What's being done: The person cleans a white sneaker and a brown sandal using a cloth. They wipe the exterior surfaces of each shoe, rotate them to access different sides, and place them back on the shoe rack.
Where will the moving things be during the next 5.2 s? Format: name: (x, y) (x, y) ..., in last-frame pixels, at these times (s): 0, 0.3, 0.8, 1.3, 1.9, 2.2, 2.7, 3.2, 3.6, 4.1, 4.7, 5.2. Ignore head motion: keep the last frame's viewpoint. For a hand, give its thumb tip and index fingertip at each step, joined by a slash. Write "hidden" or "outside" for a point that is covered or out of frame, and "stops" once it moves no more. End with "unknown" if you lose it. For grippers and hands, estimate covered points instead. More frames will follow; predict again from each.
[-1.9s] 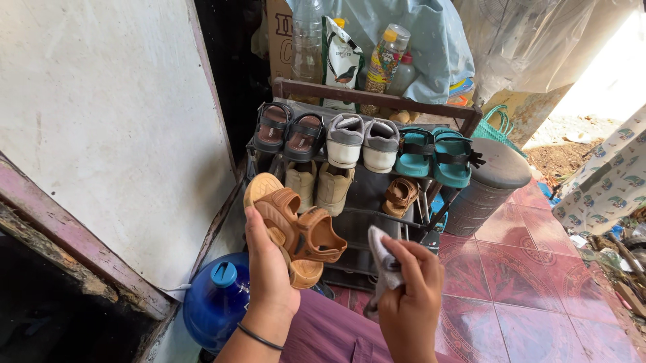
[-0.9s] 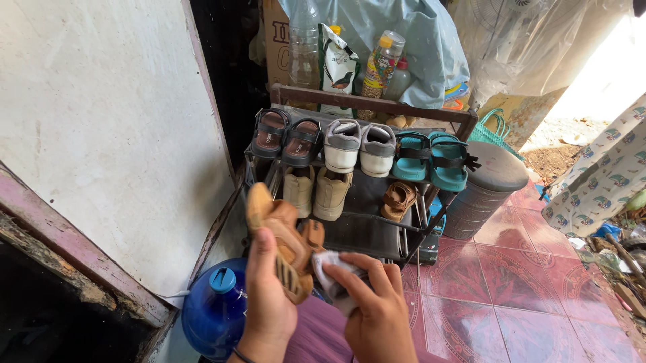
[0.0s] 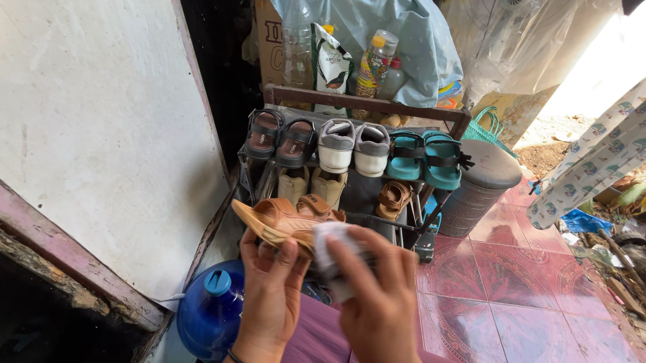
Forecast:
brown strap sandal: (288, 224) (278, 234) (282, 237) (320, 251) (322, 259) (322, 268) (311, 259) (317, 264) (318, 261) (290, 236) (284, 223) (289, 226)
white-grey cleaning cloth: (335, 257) (351, 273) (356, 255) (368, 211) (369, 200) (365, 200) (375, 218) (334, 270) (350, 255) (326, 277) (362, 256) (334, 272)
left hand: (284, 242)/(267, 219) (242, 237)/(265, 215) (232, 237)/(267, 210) (279, 233)/(317, 219) (284, 232)/(328, 230) (287, 234)/(332, 233) (268, 234)/(317, 231) (283, 233)/(332, 241) (281, 227)/(320, 228) (243, 224)/(273, 212) (231, 217)/(245, 202) (233, 229)/(270, 209)
right hand: (352, 283)/(334, 246) (366, 294)/(344, 259) (358, 280)/(342, 261) (399, 240)/(368, 199) (391, 221)/(363, 190) (382, 219)/(354, 189) (395, 235)/(371, 206) (339, 282)/(321, 250) (368, 266)/(353, 249) (341, 297)/(326, 258) (384, 276)/(358, 242) (352, 295)/(328, 261)

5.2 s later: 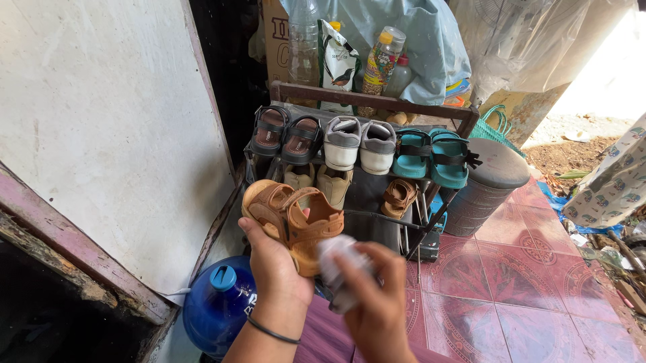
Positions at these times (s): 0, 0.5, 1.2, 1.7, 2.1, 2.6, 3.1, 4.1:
brown strap sandal: (296, 222) (290, 217) (293, 222) (297, 216) (287, 229) (295, 233) (309, 235) (318, 252)
white-grey cleaning cloth: (340, 268) (342, 254) (351, 272) (337, 251) (369, 239) (361, 251) (352, 251) (352, 242)
left hand: (240, 223)/(276, 204) (257, 219)/(269, 203) (271, 220)/(259, 195) (294, 232)/(278, 194) (249, 229)/(288, 211) (269, 224)/(286, 206) (290, 231)/(311, 226) (276, 222)/(323, 219)
right hand: (357, 291)/(334, 257) (355, 281)/(330, 243) (359, 287)/(339, 257) (344, 273)/(326, 237) (386, 264)/(371, 223) (375, 277)/(352, 240) (362, 270)/(345, 239) (368, 266)/(346, 226)

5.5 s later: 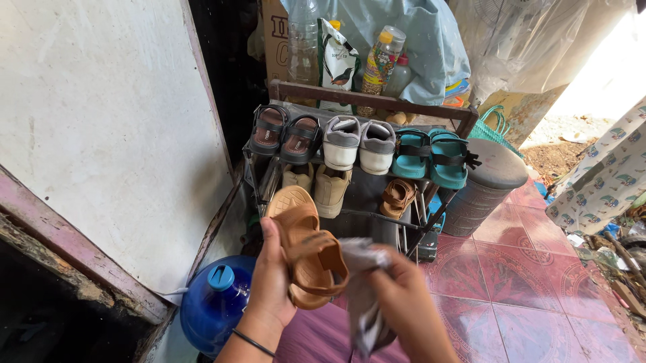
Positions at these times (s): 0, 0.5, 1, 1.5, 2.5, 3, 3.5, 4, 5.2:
brown strap sandal: (305, 247) (295, 254) (291, 254) (279, 246) (273, 241) (279, 245) (275, 233) (268, 235) (309, 216)
white-grey cleaning cloth: (365, 287) (356, 282) (336, 273) (312, 271) (335, 277) (327, 280) (316, 278) (353, 275) (336, 251)
left hand: (263, 220)/(300, 217) (250, 237)/(291, 230) (247, 243)/(281, 231) (240, 234)/(268, 230) (222, 248)/(270, 218) (235, 248)/(284, 224) (222, 235)/(264, 213) (228, 219)/(240, 207) (292, 221)/(294, 205)
right hand: (372, 266)/(361, 247) (368, 265)/(365, 247) (347, 281)/(344, 249) (329, 294)/(300, 267) (350, 297)/(335, 267) (336, 299)/(320, 271) (335, 296)/(314, 269) (385, 289)/(360, 263) (356, 281)/(329, 244)

